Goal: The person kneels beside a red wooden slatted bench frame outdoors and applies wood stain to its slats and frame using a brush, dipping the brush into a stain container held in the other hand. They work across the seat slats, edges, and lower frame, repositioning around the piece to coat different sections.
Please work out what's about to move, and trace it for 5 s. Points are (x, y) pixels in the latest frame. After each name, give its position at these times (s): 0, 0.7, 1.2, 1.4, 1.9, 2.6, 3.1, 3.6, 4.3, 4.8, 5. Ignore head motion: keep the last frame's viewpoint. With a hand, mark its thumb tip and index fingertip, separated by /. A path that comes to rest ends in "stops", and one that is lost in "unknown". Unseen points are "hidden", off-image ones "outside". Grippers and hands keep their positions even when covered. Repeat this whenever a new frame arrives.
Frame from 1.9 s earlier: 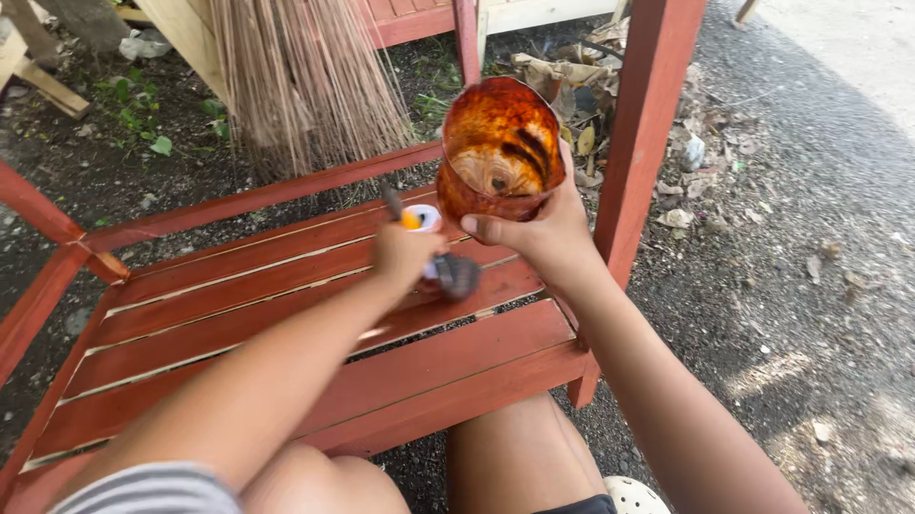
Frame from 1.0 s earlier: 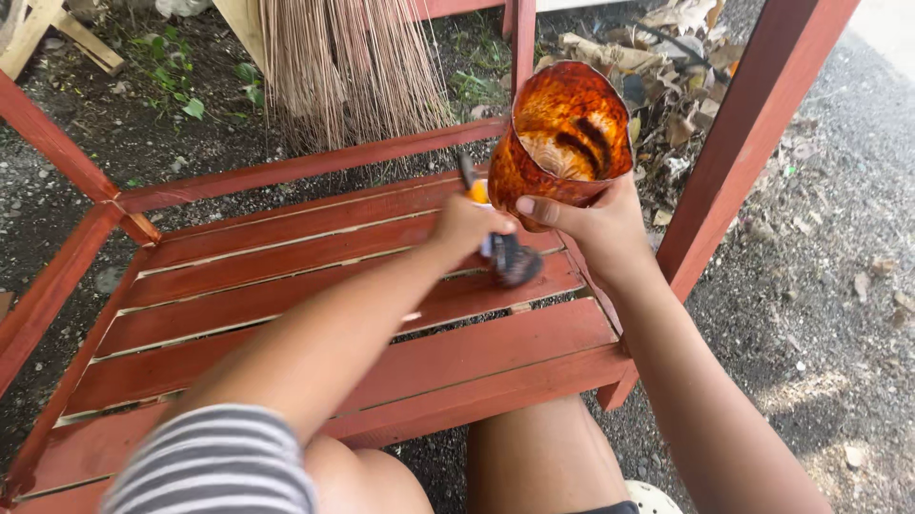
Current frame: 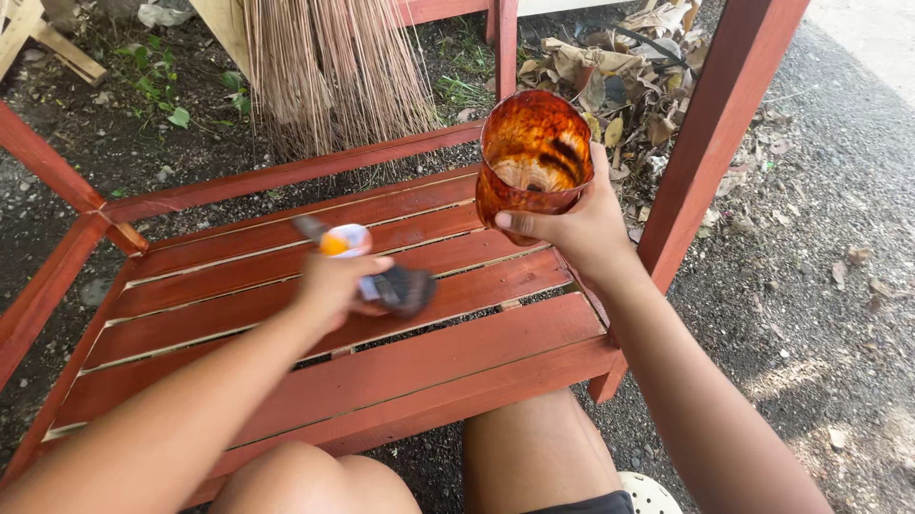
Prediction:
black paintbrush with yellow and white handle: (366, 274) (432, 260) (136, 333) (71, 294) (442, 196) (114, 229) (150, 208) (281, 178) (322, 195) (58, 291) (93, 283)
stained cut plastic bottle container: (533, 164) (536, 205) (541, 195) (524, 188) (535, 176) (435, 194) (432, 197) (423, 203) (417, 201) (403, 213) (407, 215)
left hand: (383, 261)/(368, 244) (447, 256)/(427, 244) (158, 319)/(137, 306) (99, 280)/(70, 280) (438, 209)/(433, 189) (121, 235)/(110, 226) (155, 200)/(138, 191) (307, 170)/(287, 156) (332, 195)/(321, 187) (75, 302)/(37, 297) (104, 301)/(87, 294)
right hand: (503, 220)/(548, 138) (507, 250)/(556, 185) (514, 234)/(561, 179) (494, 225)/(542, 170) (494, 212)/(555, 165) (411, 245)/(455, 170) (408, 243)/(451, 173) (400, 250)/(443, 172) (394, 248)/(437, 169) (383, 262)/(419, 177) (387, 264)/(422, 181)

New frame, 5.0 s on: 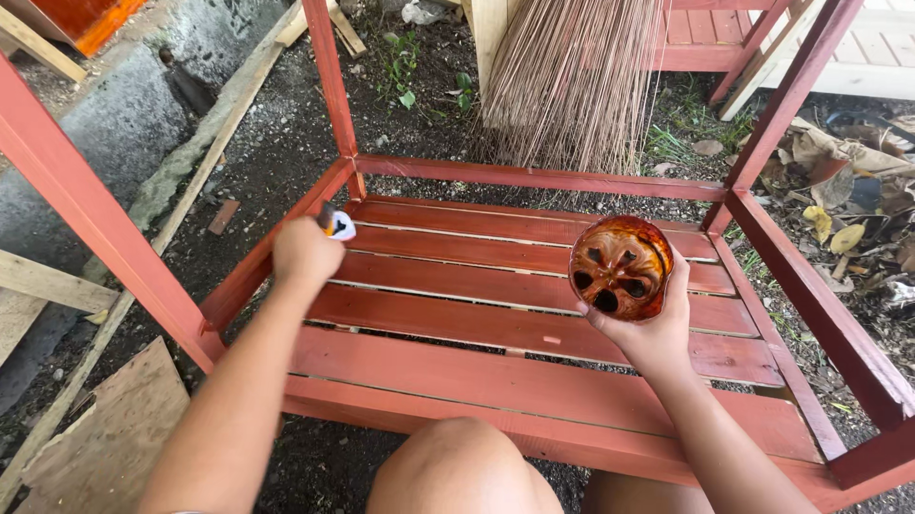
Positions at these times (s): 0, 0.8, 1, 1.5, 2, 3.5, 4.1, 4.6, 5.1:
black paintbrush with yellow and white handle: (335, 227) (491, 251) (466, 243) (462, 304) (306, 285) (470, 302) (407, 279) (697, 312) (681, 181)
stained cut plastic bottle container: (620, 268) (612, 265) (621, 266) (598, 272) (648, 253) (658, 250) (773, 286) (857, 294) (776, 306)
left hand: (336, 243)/(327, 234) (486, 258)/(487, 246) (484, 256)/(469, 236) (455, 308)/(460, 298) (311, 308)/(319, 276) (482, 311)/(480, 291) (426, 296)/(406, 284) (723, 320)/(722, 296) (694, 211)/(697, 170)
right hand: (583, 305)/(650, 243) (578, 303)/(643, 243) (584, 306)/(647, 246) (565, 312)/(628, 247) (603, 290)/(677, 238) (609, 284)/(685, 236) (714, 323)/(804, 280) (772, 338)/(815, 296) (715, 344)/(819, 283)

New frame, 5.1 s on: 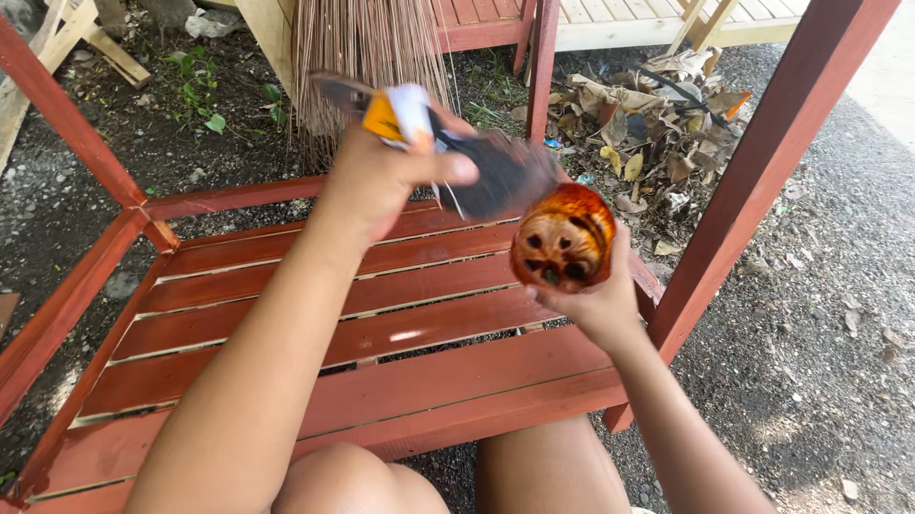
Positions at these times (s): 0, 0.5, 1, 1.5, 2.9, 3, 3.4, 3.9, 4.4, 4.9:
black paintbrush with yellow and white handle: (440, 150) (586, 298) (556, 297) (541, 275) (76, 489) (112, 481) (37, 482) (273, 442) (212, 430) (121, 406)
stained cut plastic bottle container: (563, 240) (565, 237) (539, 317) (547, 255) (358, 318) (356, 309) (365, 289) (362, 276) (384, 264) (400, 251)
left hand: (460, 176)/(451, 137) (566, 297)/(594, 284) (545, 302)/(561, 288) (533, 285)/(543, 268) (93, 459)/(71, 457) (136, 452)/(102, 454) (69, 453)/(38, 460) (268, 449)/(254, 428) (201, 443)/(189, 411) (121, 413)/(119, 394)
right hand: (528, 287)/(588, 210) (525, 309)/(573, 242) (514, 326)/(549, 234) (507, 317)/(552, 229) (367, 377)/(355, 286) (363, 368)/(358, 280) (364, 349)/(369, 273) (361, 332)/(366, 263) (381, 318)/(381, 260) (395, 304)/(395, 255)

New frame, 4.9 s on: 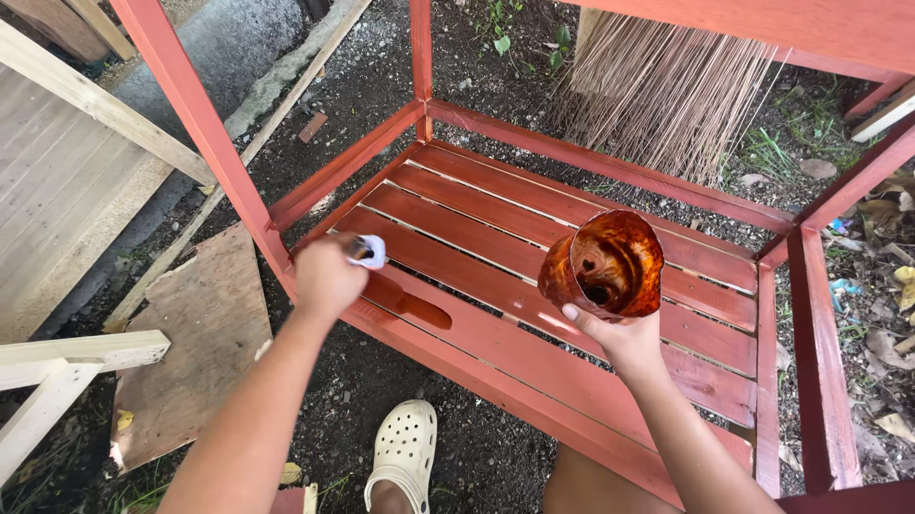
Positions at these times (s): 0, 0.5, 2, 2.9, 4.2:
black paintbrush with yellow and white handle: (365, 253) (589, 381) (494, 315) (349, 230) (381, 244)
stained cut plastic bottle container: (603, 268) (685, 287) (656, 271) (630, 284) (715, 397)
left hand: (363, 257)/(367, 244) (593, 384)/(584, 371) (490, 338)/(482, 305) (361, 246)/(345, 228) (399, 249)/(388, 228)
right hand: (571, 308)/(596, 267) (637, 327)/(666, 287) (611, 310)/(647, 270) (589, 323)/(628, 279) (671, 444)/(743, 373)

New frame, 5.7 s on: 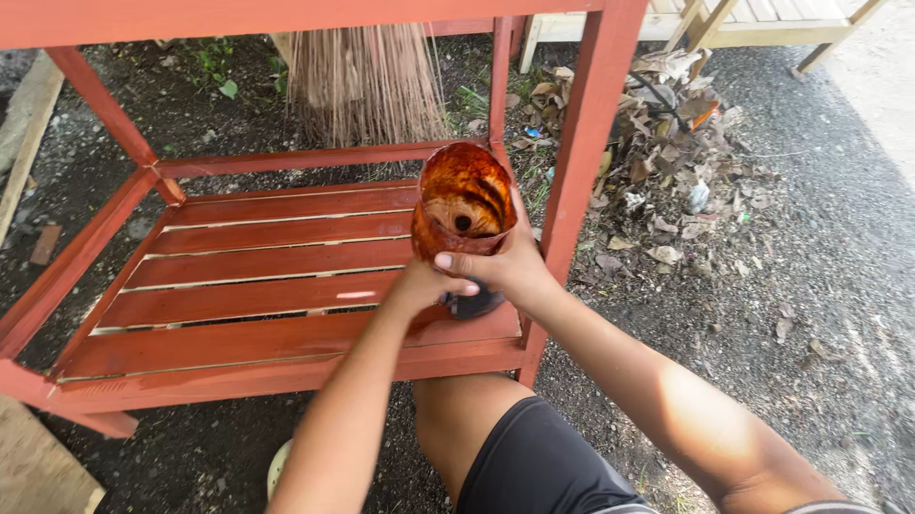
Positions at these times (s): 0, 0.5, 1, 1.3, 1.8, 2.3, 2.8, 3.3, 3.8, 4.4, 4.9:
black paintbrush with yellow and white handle: (466, 300) (467, 291) (478, 317) (479, 307) (472, 293) (465, 279) (468, 269) (470, 251) (498, 272) (402, 299) (226, 320)
stained cut plastic bottle container: (463, 204) (458, 207) (456, 214) (454, 215) (464, 279) (608, 329) (625, 317) (632, 309) (624, 316) (590, 326) (587, 331)
left hand: (475, 292)/(474, 250) (478, 275)/(469, 280) (484, 302)/(477, 289) (463, 253)/(461, 242) (469, 261)/(463, 251) (480, 269)/(470, 263) (481, 261)/(467, 263) (488, 258)/(480, 253) (511, 287)/(508, 262) (404, 323)/(412, 296) (245, 335)/(246, 312)
right hand: (443, 258)/(475, 181) (442, 262)/(454, 198) (440, 268)/(460, 194) (439, 269)/(464, 185) (471, 347)/(471, 238) (603, 396)/(606, 299) (610, 377)/(616, 297) (614, 372)/(619, 292) (610, 376)/(614, 294) (581, 388)/(581, 310) (580, 392)/(578, 316)

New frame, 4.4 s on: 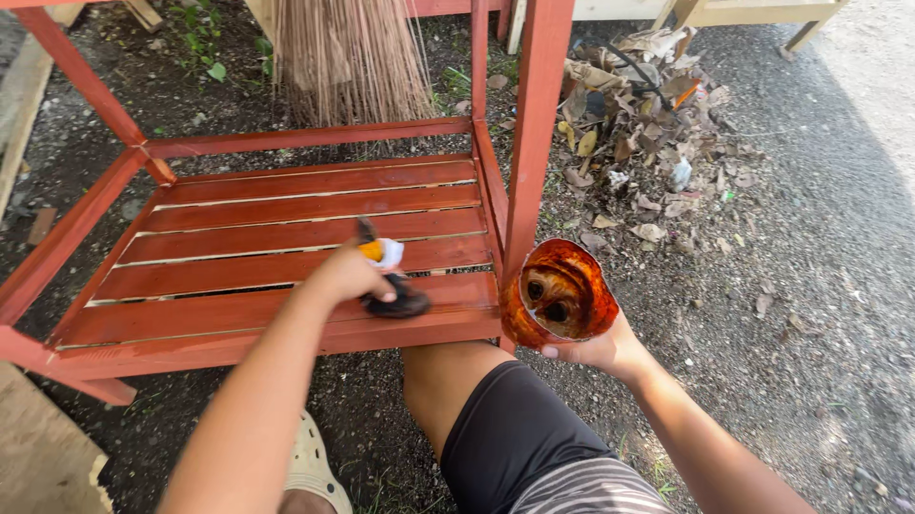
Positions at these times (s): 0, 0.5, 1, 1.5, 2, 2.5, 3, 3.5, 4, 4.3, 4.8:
black paintbrush with yellow and white handle: (386, 276) (217, 294) (461, 262) (213, 291) (397, 272) (410, 270) (440, 268) (211, 289) (282, 238) (454, 227) (382, 245)
stained cut plastic bottle container: (558, 296) (555, 301) (555, 292) (581, 298) (578, 300) (590, 296) (584, 302) (585, 304) (571, 315) (576, 320) (581, 306)
left hand: (388, 298)/(395, 273) (236, 309)/(236, 288) (474, 268)/(457, 251) (241, 290)/(211, 297) (414, 296)/(399, 274) (429, 261)/(411, 258) (461, 260)/(444, 263) (232, 277)/(207, 285) (301, 241)/(276, 237) (473, 233)/(456, 230) (394, 242)/(379, 251)
right hand: (547, 353)/(551, 282) (547, 357)/(548, 288) (544, 349)/(550, 279) (567, 354)/(574, 282) (566, 357)/(571, 286) (575, 357)/(581, 287) (572, 361)/(578, 289) (573, 361)/(578, 291) (563, 370)/(567, 297) (570, 375)/(571, 303) (571, 364)/(572, 294)

